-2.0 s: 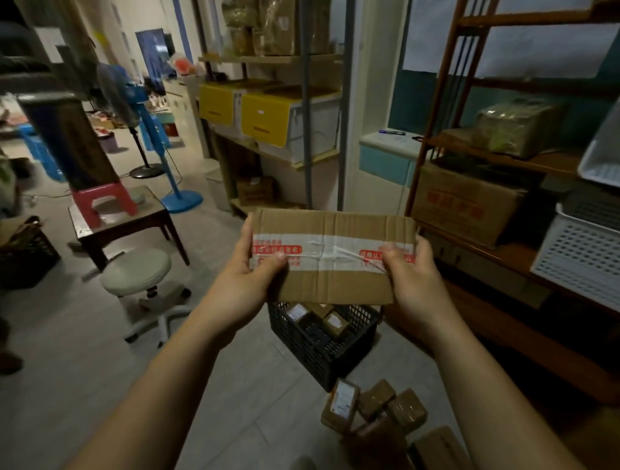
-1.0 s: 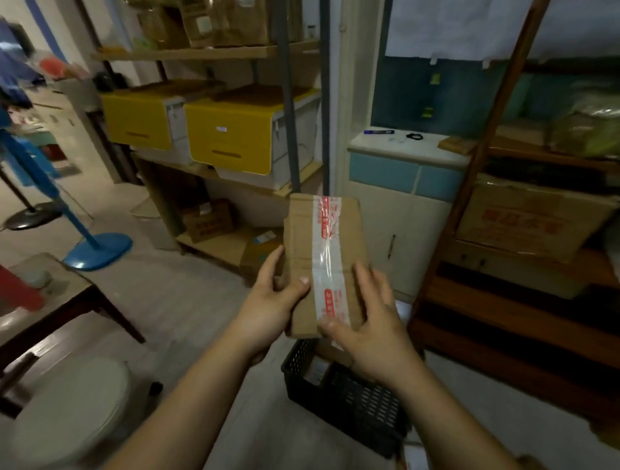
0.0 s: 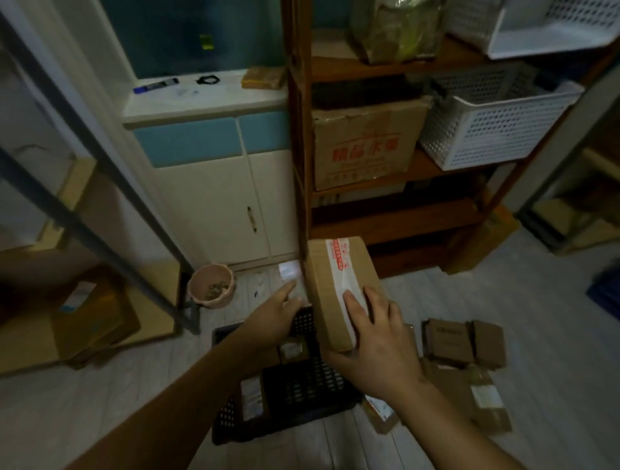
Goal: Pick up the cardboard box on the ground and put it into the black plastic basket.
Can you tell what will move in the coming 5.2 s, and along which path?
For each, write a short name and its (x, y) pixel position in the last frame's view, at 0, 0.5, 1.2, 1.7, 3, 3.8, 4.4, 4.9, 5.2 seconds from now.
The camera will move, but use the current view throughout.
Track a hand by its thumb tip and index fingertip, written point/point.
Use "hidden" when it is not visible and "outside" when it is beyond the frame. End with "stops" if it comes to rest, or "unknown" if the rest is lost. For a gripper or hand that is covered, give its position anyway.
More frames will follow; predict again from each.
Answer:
cardboard box with red-and-white tape: (343, 290) (318, 340) (318, 346) (321, 348) stops
left hand: (303, 294)/(296, 277) (282, 364)/(282, 338) (285, 367)/(283, 349) (287, 370)/(284, 348) (272, 402)/(253, 350) outside outside outside/(611, 361) outside
right hand: (323, 349)/(348, 283) (307, 370)/(319, 338) (312, 374)/(315, 346) (316, 379)/(318, 349) (364, 370)/(371, 328) outside outside outside outside

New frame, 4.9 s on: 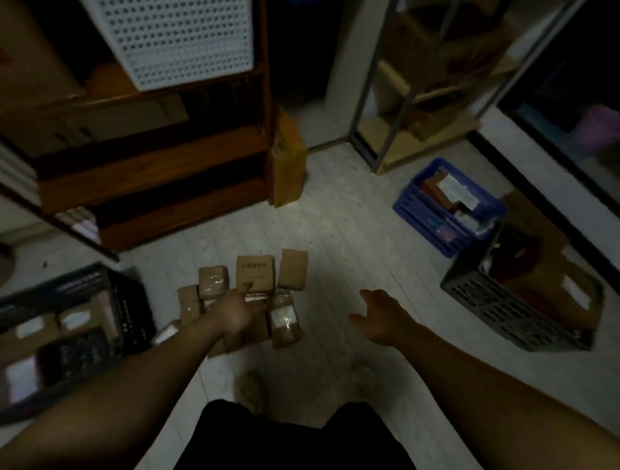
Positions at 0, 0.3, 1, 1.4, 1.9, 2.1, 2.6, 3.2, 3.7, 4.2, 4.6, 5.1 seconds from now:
glossy taped cardboard box with white label: (283, 320) (283, 320) (283, 320) (282, 320) (289, 317) (289, 311) (273, 279) (259, 252) (225, 264) outside hidden outside
left hand: (263, 305)/(250, 288) (286, 321)/(268, 314) (287, 325)/(280, 320) (287, 318)/(282, 319) (289, 319)/(279, 312) (286, 316)/(276, 310) (274, 294)/(264, 284) (264, 273)/(249, 258) (228, 314)/(169, 275) outside unknown
right hand: (347, 313)/(362, 287) (355, 309)/(351, 286) (301, 320)/(301, 305) (286, 319)/(283, 315) (293, 322)/(289, 316) (294, 316)/(295, 302) (281, 291)/(282, 272) (276, 266)/(278, 238) (256, 292)/(251, 219) outside unknown

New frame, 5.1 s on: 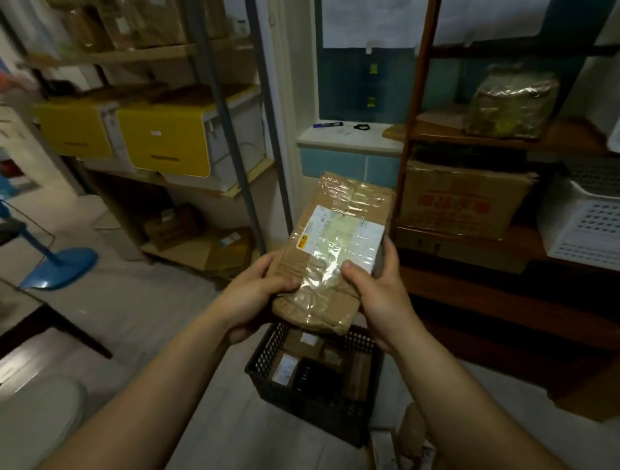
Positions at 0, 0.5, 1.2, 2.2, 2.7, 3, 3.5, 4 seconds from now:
glossy taped cardboard box with white label: (332, 252) (301, 230) (304, 330) (315, 374) (315, 377) stops
left hand: (302, 286)/(300, 254) (270, 239)/(261, 220) (290, 338)/(294, 313) (301, 383)/(305, 354) (302, 383)/(308, 359) (302, 381)/(308, 366) (303, 380)/(308, 365) (297, 354)/(299, 339)
right hand: (344, 261)/(379, 229) (329, 231)/(355, 231) (309, 339)/(338, 323) (319, 387)/(337, 371) (320, 393)/(340, 370) (323, 396)/(339, 372) (326, 400)/(336, 377) (326, 364)/(338, 365)

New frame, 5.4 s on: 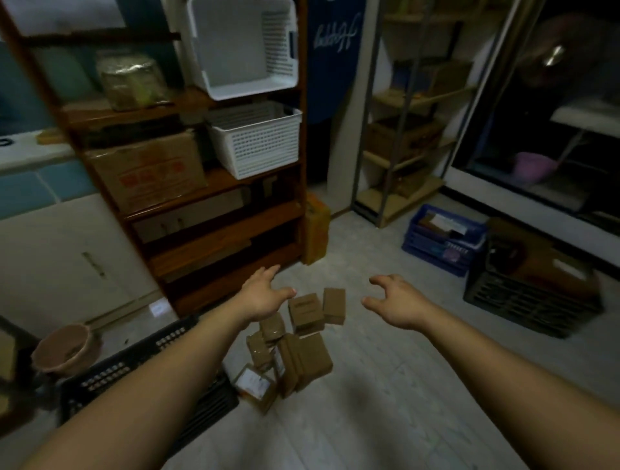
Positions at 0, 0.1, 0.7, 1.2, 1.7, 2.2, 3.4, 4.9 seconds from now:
plain rectangular cardboard box: (334, 305) (334, 305) (334, 305) (334, 305) (334, 305) (335, 303) (323, 245) (220, 250)
left hand: (296, 285)/(279, 262) (316, 280)/(298, 259) (334, 228)/(319, 221) (344, 213)/(326, 213) (346, 254)/(338, 257) (340, 303)/(332, 306) (327, 245)/(310, 241) (210, 273)/(151, 248)
right hand: (359, 295)/(370, 275) (379, 290)/(389, 272) (377, 233)/(384, 226) (380, 214)/(380, 210) (365, 239)/(359, 235) (343, 289)/(338, 279) (336, 238)/(336, 225) (265, 257)/(244, 197)

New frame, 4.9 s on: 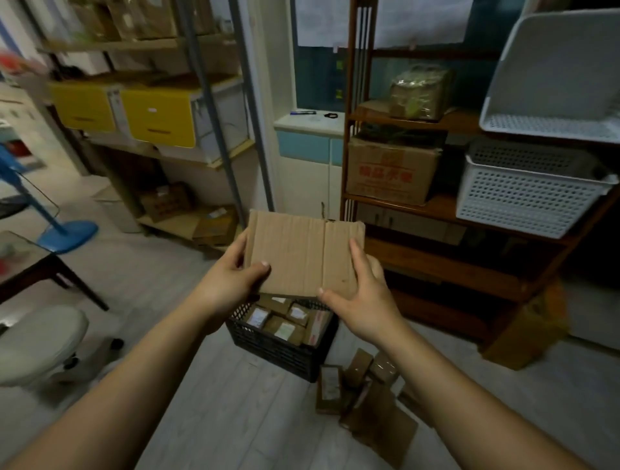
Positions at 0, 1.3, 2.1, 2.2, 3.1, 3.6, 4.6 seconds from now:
plain rectangular cardboard box: (304, 255) (272, 201) (297, 278) (299, 287) (312, 308) stops
left hand: (269, 262)/(255, 219) (253, 200)/(259, 186) (283, 282)/(286, 268) (289, 291)/(291, 278) (286, 286)/(290, 279) (258, 236)/(263, 232) (374, 289)/(390, 261)
right hand: (317, 288)/(355, 229) (268, 215)/(293, 200) (296, 287)/(310, 278) (299, 296)/(311, 287) (306, 305)/(317, 303) (283, 250)/(292, 250) (409, 330)/(454, 323)

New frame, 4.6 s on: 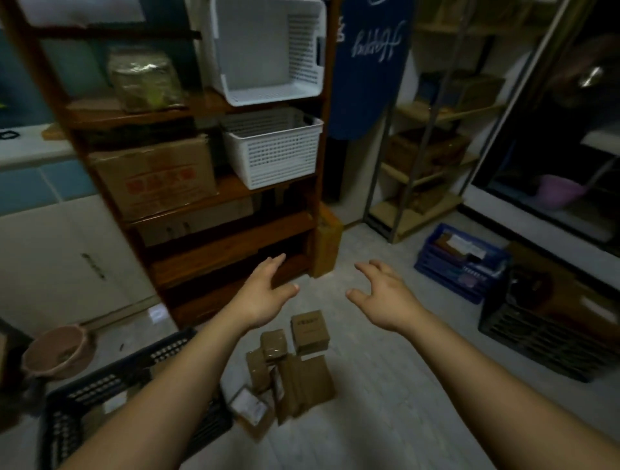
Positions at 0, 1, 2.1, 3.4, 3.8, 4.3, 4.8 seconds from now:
square cardboard box with black Chinese lettering: (309, 331) (309, 331) (311, 330) (308, 243) (324, 202) (316, 176) (119, 268)
left hand: (299, 280)/(284, 248) (320, 251)/(301, 246) (310, 328)/(307, 331) (308, 253)/(297, 240) (325, 208)/(313, 192) (321, 188)/(297, 165) (96, 314)/outside
right hand: (345, 286)/(357, 256) (366, 251)/(366, 242) (321, 328)/(317, 326) (325, 242)/(327, 224) (350, 197)/(343, 176) (351, 168)/(345, 128) (197, 235)/(198, 227)

